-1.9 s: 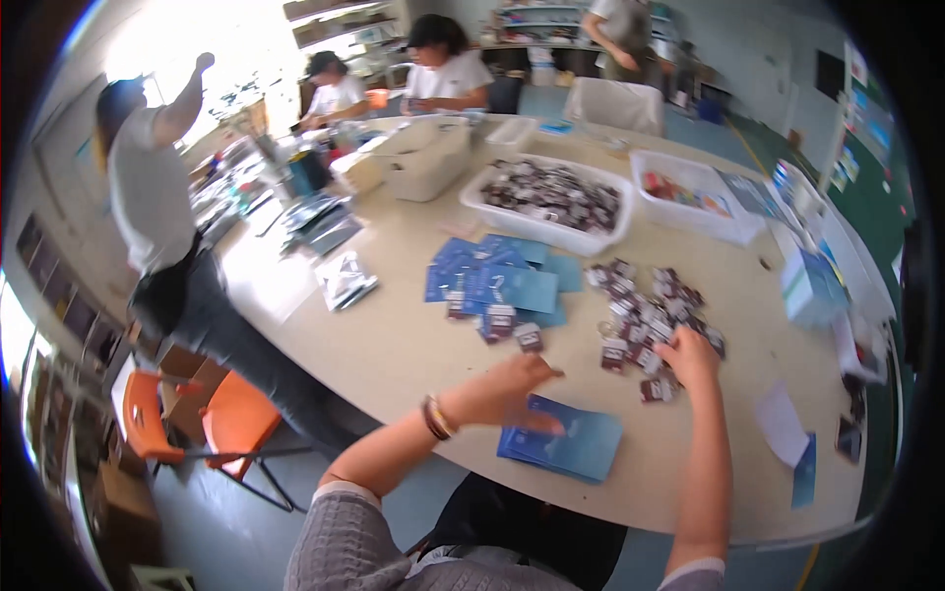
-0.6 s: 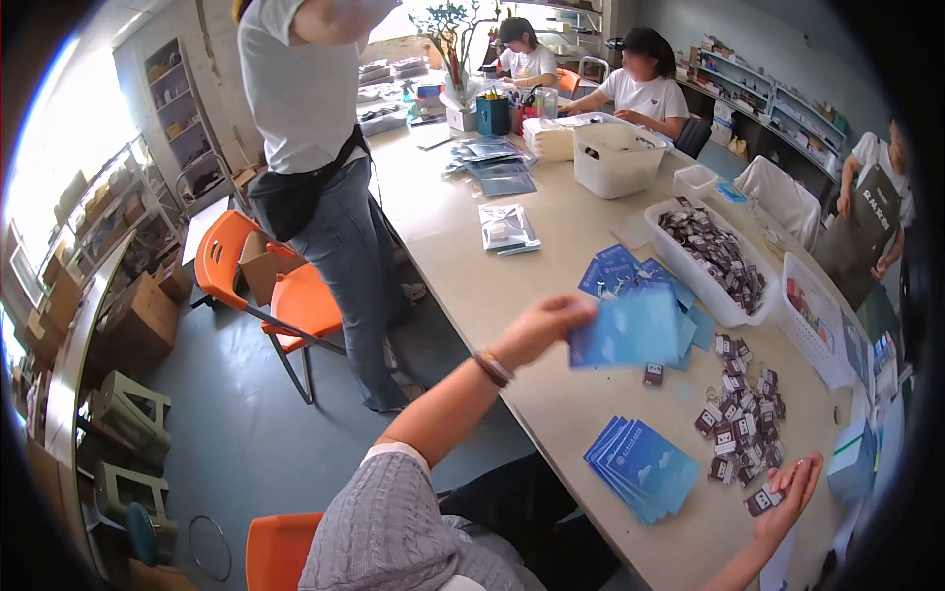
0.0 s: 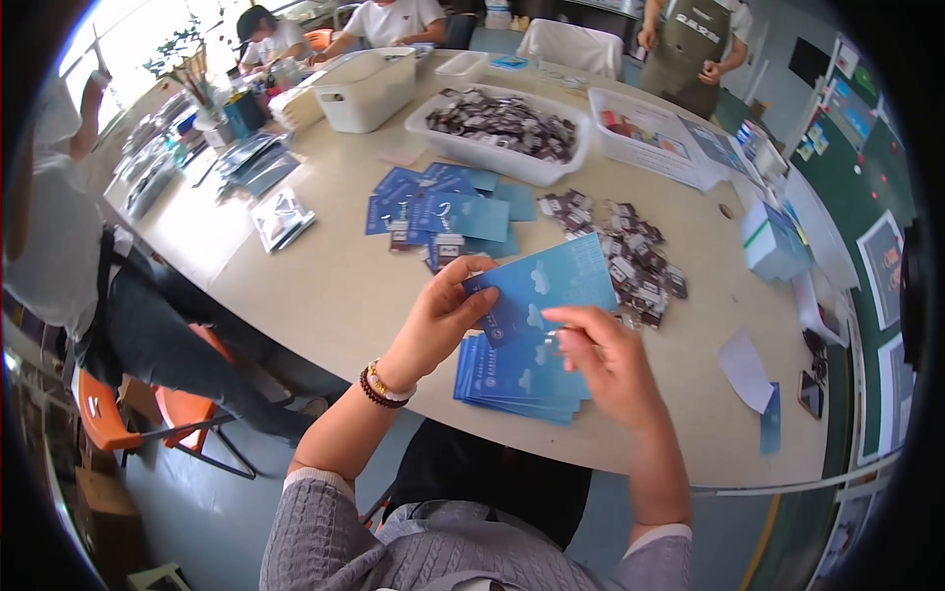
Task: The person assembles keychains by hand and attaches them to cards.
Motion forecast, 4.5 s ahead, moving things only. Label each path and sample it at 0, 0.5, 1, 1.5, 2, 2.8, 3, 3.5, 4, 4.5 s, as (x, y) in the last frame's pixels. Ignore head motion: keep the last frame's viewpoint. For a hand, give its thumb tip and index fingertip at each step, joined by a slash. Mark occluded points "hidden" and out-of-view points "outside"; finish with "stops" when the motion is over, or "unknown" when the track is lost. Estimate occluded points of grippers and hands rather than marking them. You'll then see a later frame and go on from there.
blue backing card: (543, 288) (577, 312) (556, 284) (539, 252) stops
maroon panda keychain: (558, 338) (556, 329) (530, 333) (475, 271) stops
blue backing card: (524, 377) (524, 377) (524, 377) (524, 377) (542, 340) (596, 316) (592, 320) (597, 326) (580, 317) (439, 266)
maroon panda keychain: hidden hidden hidden hidden (660, 311) (608, 386) (597, 387) (580, 387) (590, 368) (415, 297)
left hand: (495, 290)/(501, 271) (545, 310)/(549, 294) (516, 251)/(523, 229) (498, 354)/(504, 315) (507, 330)/(507, 309) (574, 280)/(567, 289) (577, 286)/(577, 295) (571, 297)/(572, 303) (552, 271)/(551, 276) (472, 273)/(476, 233)
right hand: (563, 331)/(551, 316) (554, 322)/(566, 321) (573, 330)/(573, 300) (650, 313)/(654, 309) (674, 297)/(671, 296) (596, 332)/(597, 323) (588, 326)/(592, 323) (583, 330)/(590, 325) (586, 330)/(589, 327) (660, 313)/(662, 313)

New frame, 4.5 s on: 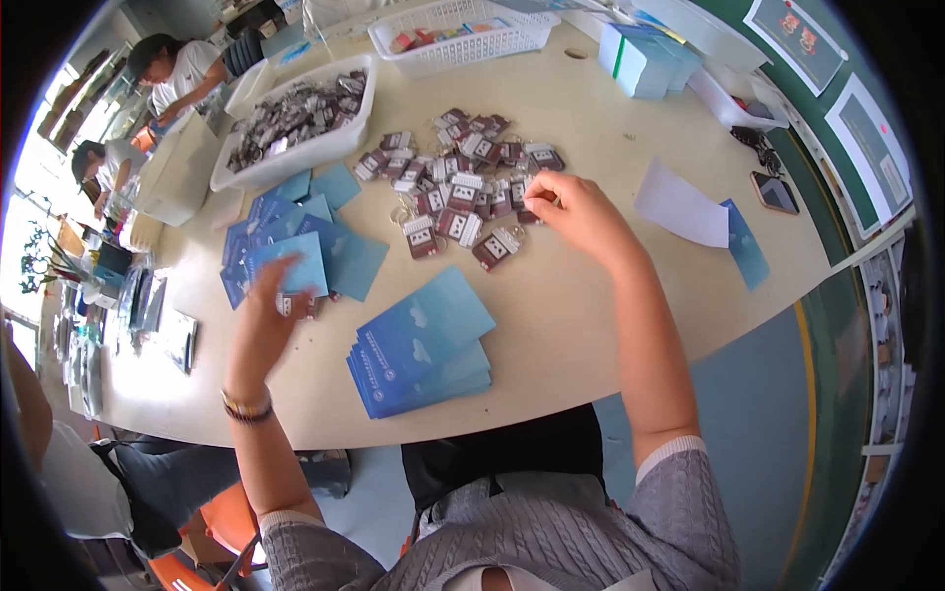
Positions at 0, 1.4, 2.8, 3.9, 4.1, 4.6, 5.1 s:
blue backing card: (428, 325) (438, 304) (423, 305) (431, 283) (430, 292) (312, 261) (265, 277)
maroon panda keychain: hidden (517, 313) (402, 323) (417, 297) (415, 297) (297, 317) (272, 314)
left hand: (311, 296)/(295, 255) (414, 309)/(406, 301) (388, 286)/(401, 285) (391, 300)/(408, 283) (387, 301)/(398, 278) (255, 253)/(255, 244) (394, 314)/(366, 272)
right hand: (528, 206)/(533, 203) (498, 237)/(487, 250) (402, 314)/(411, 310) (431, 290)/(431, 287) (424, 288)/(431, 283) (476, 227)/(476, 206) (492, 233)/(492, 220)

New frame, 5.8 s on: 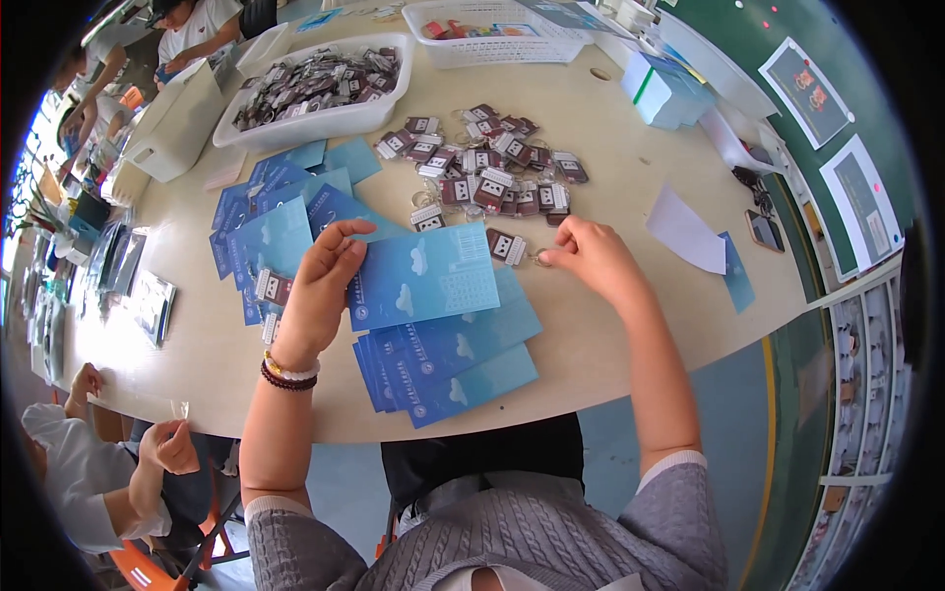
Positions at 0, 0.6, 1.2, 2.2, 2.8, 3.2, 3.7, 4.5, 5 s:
blue backing card: (422, 276) (433, 268) (431, 260) (441, 286) (423, 289) (308, 240) stops
maroon panda keychain: (506, 247) (540, 243) (545, 304) (409, 298) (397, 293) (285, 280) stops
blue backing card: (465, 334) (465, 334) (465, 334) (465, 334) (465, 334) (465, 334) (465, 334) (457, 321) (413, 284)
maroon panda keychain: hidden hidden hidden hidden hidden hidden hidden (486, 239) (420, 322)
left hand: (360, 243)/(375, 236) (388, 267)/(394, 240) (389, 265)/(396, 245) (401, 271)/(414, 261) (380, 269)/(383, 246) (321, 275)/(287, 221) (354, 245)/(331, 204) (429, 309)/(424, 302) (420, 298)/(409, 290)
right hand: (551, 251)/(566, 248) (587, 230)/(594, 224) (620, 208)/(608, 195) (424, 288)/(436, 283) (449, 291)/(418, 275) (478, 267)/(462, 239) (407, 205)/(412, 193) (553, 169)/(543, 170) (433, 309)/(444, 305)

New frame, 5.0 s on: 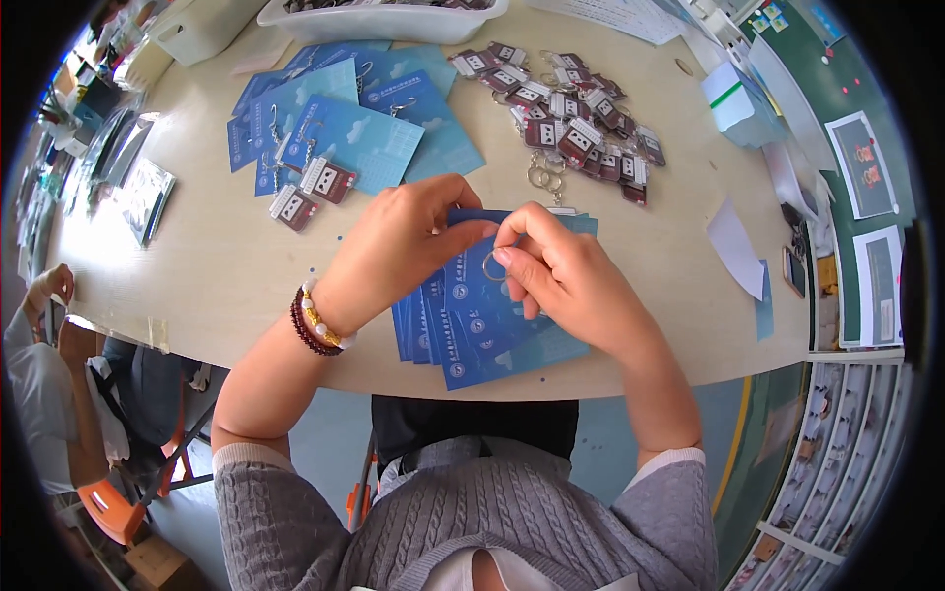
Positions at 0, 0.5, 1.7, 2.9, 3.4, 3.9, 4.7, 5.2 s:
blue backing card: (480, 220) (525, 229) (521, 234) (491, 208) (349, 154) stops
maroon panda keychain: (496, 267) (518, 246) (529, 218) (537, 253) (371, 195) stops
blue backing card: hidden hidden hidden hidden (500, 240) (505, 236) (496, 277) (533, 225)
maroon panda keychain: hidden hidden hidden hidden (547, 181) (583, 210) (588, 330) (539, 304)
left hand: (479, 238)/(466, 225) (492, 250)/(499, 210) (476, 204)/(492, 218) (419, 157)/(432, 167) (457, 241)/(428, 192) (470, 258)/(474, 207) (473, 243)/(456, 246) (480, 235)/(489, 229)
right hand: (499, 254)/(511, 253) (514, 235)/(528, 237) (531, 233)/(525, 207) (544, 235)/(547, 207) (561, 193)/(554, 188) (590, 222)/(593, 214) (570, 264)/(569, 265) (539, 241)/(526, 233)

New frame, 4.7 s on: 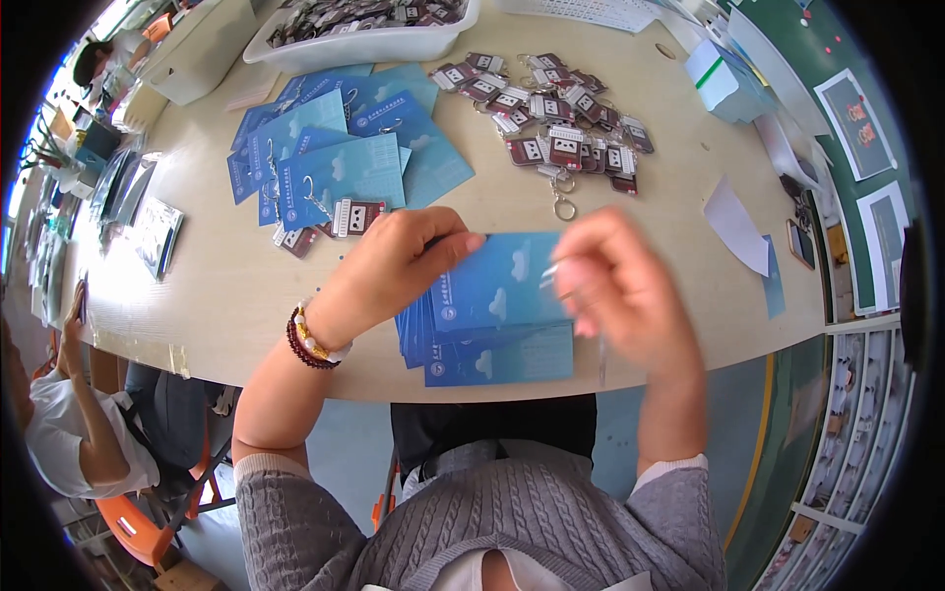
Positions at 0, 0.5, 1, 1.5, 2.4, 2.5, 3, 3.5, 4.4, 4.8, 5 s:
blue backing card: (499, 281) (528, 226) (537, 218) (534, 199) (454, 180) (390, 155) (336, 151) stops
maroon panda keychain: (588, 325) (541, 304) (505, 254) (512, 242) (470, 261) (348, 213) (298, 209) stops
blue backing card: hidden hidden hidden hidden hidden (511, 258) (511, 258) (534, 236) (500, 272) (493, 265) (520, 268)
maroon panda keychain: hidden hidden hidden hidden hidden hidden (553, 178) (616, 187) (678, 287) (714, 370) (726, 408)
left hand: (472, 249)/(458, 254) (475, 241)/(486, 234) (476, 226)/(492, 226) (476, 219)/(496, 218) (373, 150)/(396, 133) (332, 109)/(354, 101) (470, 326)/(431, 220) (492, 298)/(501, 209) (481, 315)/(458, 239) (458, 251)/(444, 217) (475, 245)/(471, 233)
right hand: (564, 261)/(563, 262) (533, 241)/(521, 235) (519, 255)/(502, 231) (527, 238)/(532, 232) (556, 199)/(567, 180) (603, 164)/(606, 157) (579, 215)/(582, 212) (661, 182)/(665, 188) unknown

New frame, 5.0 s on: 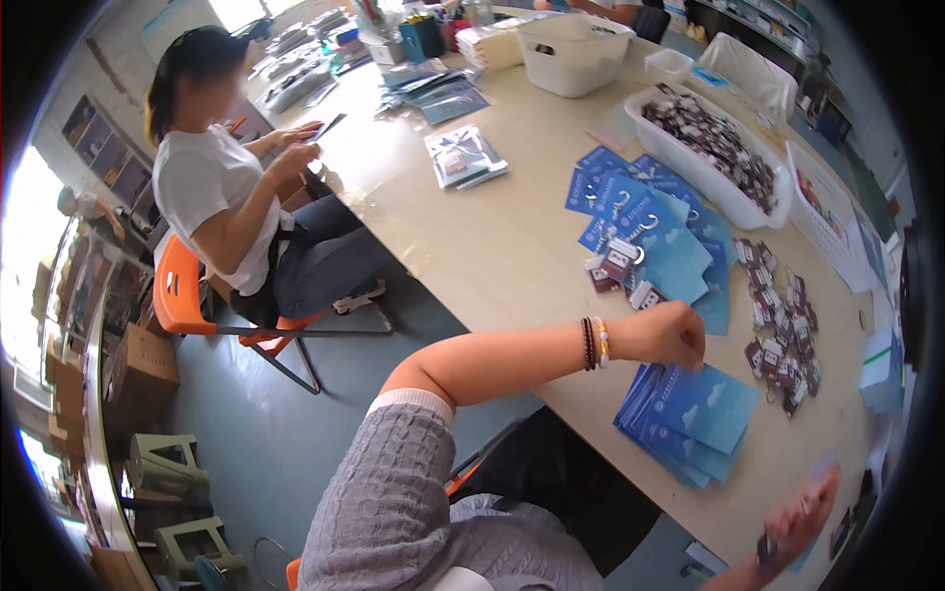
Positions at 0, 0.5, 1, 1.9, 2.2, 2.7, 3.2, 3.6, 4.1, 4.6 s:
blue backing card: (703, 405) (697, 401) (699, 401) (707, 392) (700, 391) (648, 239) stops
maroon panda keychain: (768, 548) (755, 459) (705, 474) (671, 376) (672, 381) (611, 266) stops
blue backing card: hidden hidden hidden hidden hidden (667, 411) (703, 408) (719, 393) (684, 404) (696, 402)
maroon panda keychain: hidden hidden hidden hidden hidden (768, 386) (782, 402) (779, 441) (711, 419) (713, 432)
left hand: (691, 371)/(690, 362) (699, 358)/(705, 342) (691, 382)/(717, 351) (698, 348)/(691, 374) (699, 349)/(679, 368) (654, 181)/(664, 157) (683, 392)/(686, 362) (711, 355)/(703, 352) (697, 361)/(692, 370) (690, 380)/(695, 376)
right hand: (820, 494)/(809, 498) (778, 397)/(773, 400) (716, 402)/(712, 407) (706, 380)/(717, 378) (710, 385)/(719, 377) (763, 401)/(766, 395) (811, 411)/(815, 404) (828, 406)/(822, 388) (725, 387)/(724, 378) (723, 391)/(719, 376)

